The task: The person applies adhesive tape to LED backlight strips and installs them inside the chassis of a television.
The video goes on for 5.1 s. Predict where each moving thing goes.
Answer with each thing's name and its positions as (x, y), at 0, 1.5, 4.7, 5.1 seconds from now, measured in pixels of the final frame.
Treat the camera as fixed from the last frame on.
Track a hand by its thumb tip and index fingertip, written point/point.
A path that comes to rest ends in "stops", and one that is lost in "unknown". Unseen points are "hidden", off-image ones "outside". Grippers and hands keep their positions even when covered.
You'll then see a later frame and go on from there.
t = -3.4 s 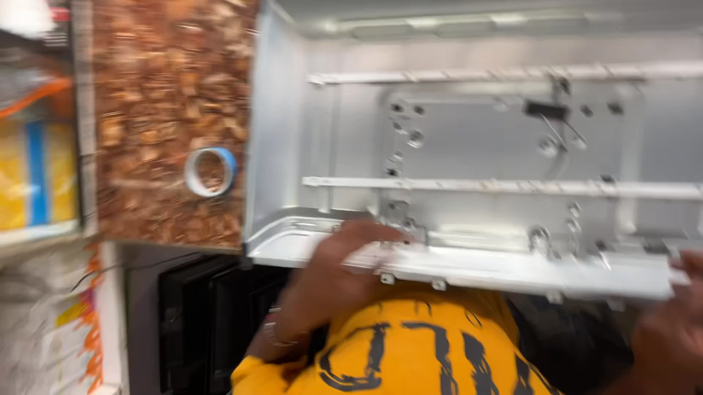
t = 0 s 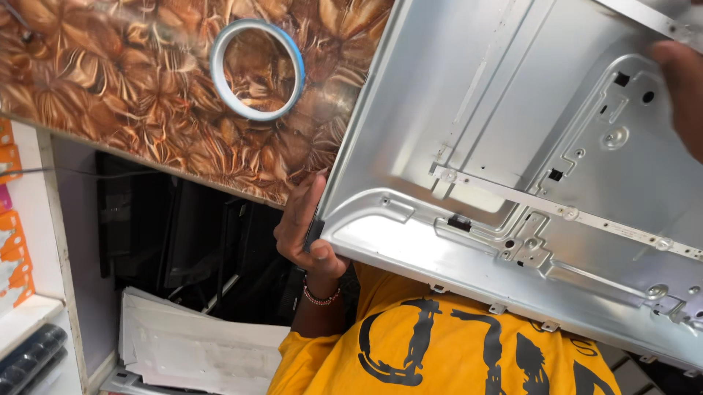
silver metal TV chassis: (610, 165) (699, 144) outside outside
white LED backlight strip: (654, 19) outside outside outside
left hand: (318, 250)/(320, 185) (316, 233)/(312, 193) unknown
right hand: (651, 68)/(643, 49) outside outside outside

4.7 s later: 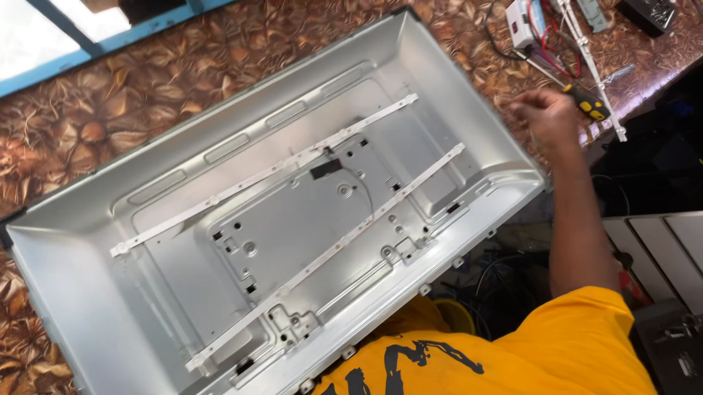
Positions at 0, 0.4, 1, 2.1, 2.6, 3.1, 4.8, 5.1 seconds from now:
white LED backlight strip: (338, 246) (338, 246) (332, 256) (322, 276) stops
thin white tape roll: hidden (559, 140) (559, 140) (559, 140) (559, 140) (577, 134) (251, 355) (276, 344)
right hand: (509, 110)/(515, 104) (507, 123)/(508, 119) (431, 194)/(420, 185) unknown

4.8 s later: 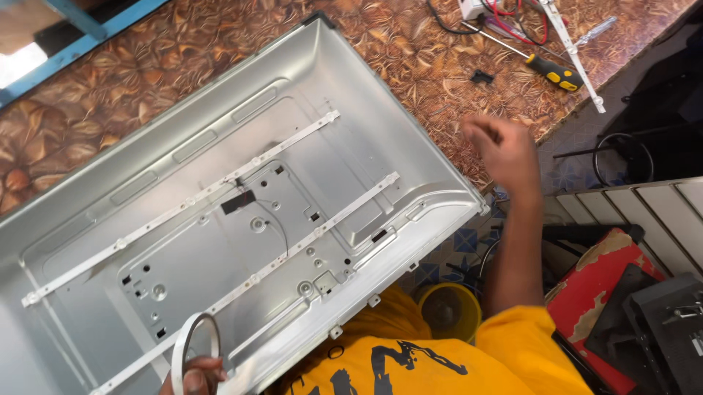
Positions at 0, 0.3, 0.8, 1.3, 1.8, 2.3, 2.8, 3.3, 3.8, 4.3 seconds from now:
thin white tape roll: (197, 353) (197, 350) (192, 355) (178, 380) (192, 358) (177, 360) (226, 348) (204, 321) (203, 330) (202, 333)
left hand: (193, 375)/(214, 361) (191, 369)/(224, 358) outside outside/(203, 353) outside/(212, 352) outside outside/(229, 387) (228, 361)/(227, 343) (224, 362)/(229, 341) (222, 368)/(225, 359)
right hand: (465, 127)/(465, 122) (438, 111)/(443, 106) (375, 229)/(365, 212) (283, 312)/(278, 301) (246, 367)/(247, 356) (247, 325)/(240, 302) (255, 308)/(229, 315) (236, 356)/(230, 341) (233, 342)/(238, 340) (228, 350)/(242, 343)

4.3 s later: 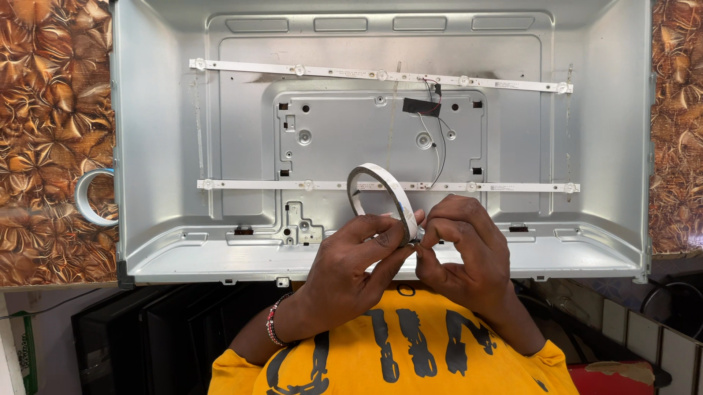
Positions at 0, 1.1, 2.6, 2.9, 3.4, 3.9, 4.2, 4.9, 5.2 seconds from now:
thin white tape roll: (382, 204) (383, 236) (352, 243) (355, 251) (350, 305) (352, 309) (341, 313) (344, 305) (349, 306)
small metal blade: hidden hidden hidden hidden (383, 302) (408, 294) (395, 290) (367, 296) (372, 297)
left hand: (405, 250)/(405, 243) (378, 264)/(376, 260) (353, 250)/(346, 210) (347, 247)/(343, 227) (352, 283)/(346, 277) (362, 295)/(351, 280) (348, 294)/(333, 287) (344, 288)/(342, 280) (342, 286)/(344, 280)
right hand: (423, 239)/(429, 241) (472, 225)/(475, 213) (412, 242)/(391, 248) (375, 285)/(371, 272) (403, 318)/(380, 312) (427, 295)/(418, 292) (410, 294)/(402, 282) (386, 300)/(377, 293) (383, 291)/(374, 283)

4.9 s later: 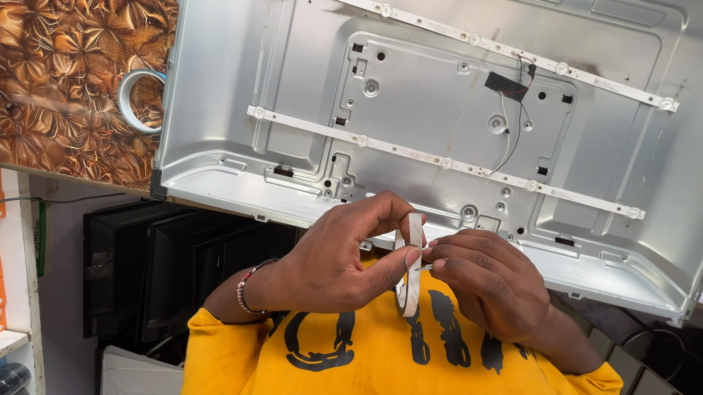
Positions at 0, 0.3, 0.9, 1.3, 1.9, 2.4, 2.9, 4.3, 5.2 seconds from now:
thin white tape roll: (409, 270) (408, 272) (413, 282) (422, 293) (429, 318) (445, 318) (445, 301) (481, 284) (475, 292)
small metal blade: (425, 267) (430, 269) (441, 274) (448, 277) hidden hidden hidden hidden hidden
left hand: (414, 252)/(409, 243) (417, 249)/(411, 244) (421, 276)/(435, 251) (421, 268)/(429, 248) (421, 278)/(435, 265) (438, 286)/(450, 278) (427, 279)/(438, 271) (471, 269)/(481, 259) (468, 279)/(482, 270)
right hand: (443, 275)/(439, 266) (442, 265)/(436, 255) (444, 278)/(444, 267) (478, 291)/(463, 279) (505, 261)/(497, 256) (476, 300)/(462, 288) (482, 306)/(475, 294) (479, 290)/(490, 281) (481, 302)/(487, 294)

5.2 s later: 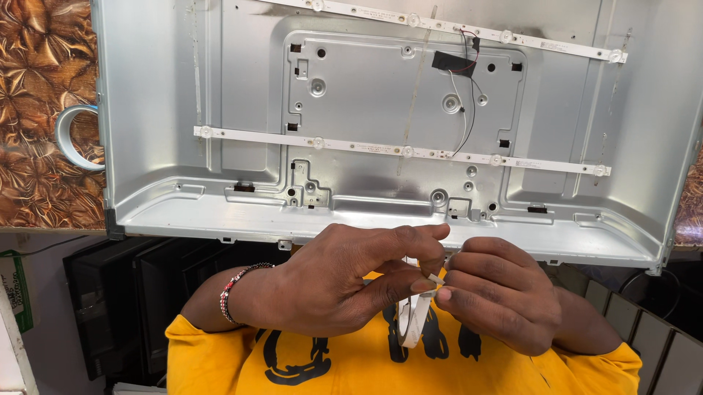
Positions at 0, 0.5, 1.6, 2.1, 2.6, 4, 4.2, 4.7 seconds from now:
white LED backlight strip: (406, 151) (406, 151) (406, 151) (406, 151) (406, 151) (409, 164) (394, 166) (380, 169)
thin white tape roll: (413, 305) (411, 307) (560, 109) stops
short piece of white tape: hidden hidden (354, 160) (389, 184) (409, 182) hidden hidden (166, 184)
left hand: (420, 282)/(434, 270) (418, 270)/(440, 254) (346, 219)/(344, 161) (359, 236)/(387, 194) (371, 234)/(405, 191) (147, 176)/(183, 172) (153, 183)/(185, 161) (147, 194)/(177, 164)
right hand: (443, 299)/(446, 291) (454, 274)/(444, 257) (532, 127)/(535, 135) (488, 198)/(492, 193) (434, 192)/(435, 191) (278, 158)/(274, 143) (249, 167)/(234, 154) (194, 186)/(173, 184)

